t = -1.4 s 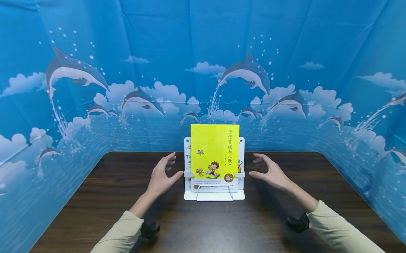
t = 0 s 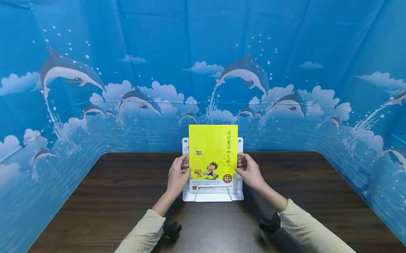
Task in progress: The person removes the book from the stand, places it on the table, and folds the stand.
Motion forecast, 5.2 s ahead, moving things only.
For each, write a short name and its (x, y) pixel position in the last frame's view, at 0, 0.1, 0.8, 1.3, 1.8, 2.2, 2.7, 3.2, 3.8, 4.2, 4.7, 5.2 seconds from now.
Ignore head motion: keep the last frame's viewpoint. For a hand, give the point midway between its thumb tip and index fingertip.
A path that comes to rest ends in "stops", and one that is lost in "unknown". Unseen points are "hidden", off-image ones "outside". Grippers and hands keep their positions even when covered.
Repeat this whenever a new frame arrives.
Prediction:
yellow children's book: (213, 159) (213, 159) (213, 159) (213, 159) (213, 159) (213, 159) (213, 154) (213, 146) (213, 136) (214, 136) (224, 145) (246, 165)
left hand: (185, 161) (185, 161) (186, 162) (186, 162) (185, 162) (185, 161) (184, 156) (184, 149) (183, 139) (184, 140) (193, 149) (215, 168)
right hand: (232, 162) (232, 162) (232, 161) (232, 160) (231, 159) (231, 158) (231, 154) (232, 146) (234, 134) (236, 134) (246, 142) (266, 159)

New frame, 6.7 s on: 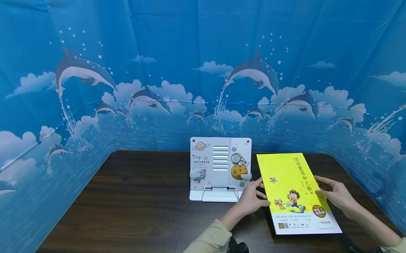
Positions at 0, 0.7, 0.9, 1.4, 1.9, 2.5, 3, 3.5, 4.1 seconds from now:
yellow children's book: (292, 190) (291, 195) (290, 196) stops
left hand: (264, 190) (263, 198) (263, 198) (264, 199) (265, 202) (264, 199) (264, 195) (243, 186) (193, 171)
right hand: (311, 185) (309, 190) (309, 193) (309, 196) (310, 196) (310, 196) (306, 185) (291, 173) (263, 171)

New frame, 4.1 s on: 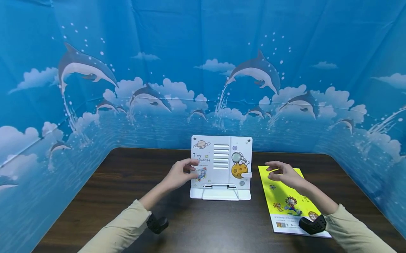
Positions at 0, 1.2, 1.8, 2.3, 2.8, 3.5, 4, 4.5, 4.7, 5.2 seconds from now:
left hand: (194, 169) (188, 158) (187, 160) (188, 167) (194, 176) (188, 155) stops
right hand: (263, 170) (244, 166) (243, 165) (243, 160) (241, 156) (241, 169) (226, 196) (217, 200) stops

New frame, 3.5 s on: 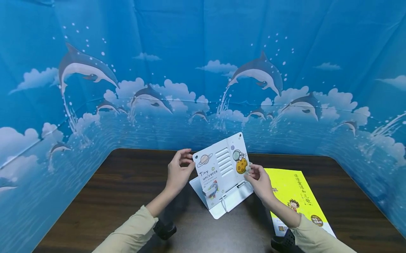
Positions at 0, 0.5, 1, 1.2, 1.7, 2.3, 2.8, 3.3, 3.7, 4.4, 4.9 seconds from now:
left hand: (189, 157) (191, 156) (191, 156) (191, 157) (191, 157) (189, 162) (195, 168) (202, 172) (208, 174) (199, 180) (189, 186)
right hand: (243, 171) (228, 199) (219, 203) (218, 204) (220, 203) (220, 202) (226, 198) (230, 196) (234, 195) (228, 183) (216, 181)

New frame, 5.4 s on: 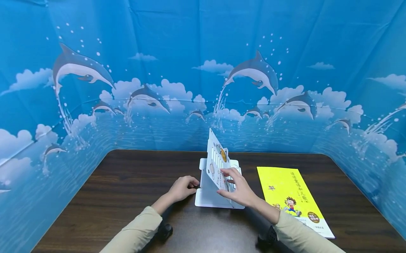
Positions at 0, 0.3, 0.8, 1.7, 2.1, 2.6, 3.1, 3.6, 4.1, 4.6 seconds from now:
white folding book stand: (219, 173) (219, 173) (219, 173) (224, 173) stops
left hand: (193, 188) (196, 188) (198, 186) (198, 187) (198, 187) (198, 187) (199, 187) (199, 188) (201, 179) (202, 165)
right hand: (213, 180) (214, 180) (213, 180) (220, 178) (227, 178) (227, 177) (227, 177) (227, 179) (226, 179) (223, 180)

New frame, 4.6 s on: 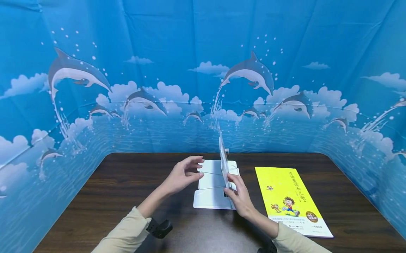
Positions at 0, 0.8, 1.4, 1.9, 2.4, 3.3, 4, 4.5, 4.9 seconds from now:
white folding book stand: (223, 174) (217, 174) (215, 174) (212, 174) (208, 178) (207, 183) stops
left hand: (199, 166) (203, 166) (198, 168) (187, 174) (175, 186) (172, 198) stops
right hand: (220, 181) (214, 183) (212, 185) (216, 196) (218, 200) (220, 201) (229, 188) (231, 193) (231, 192)

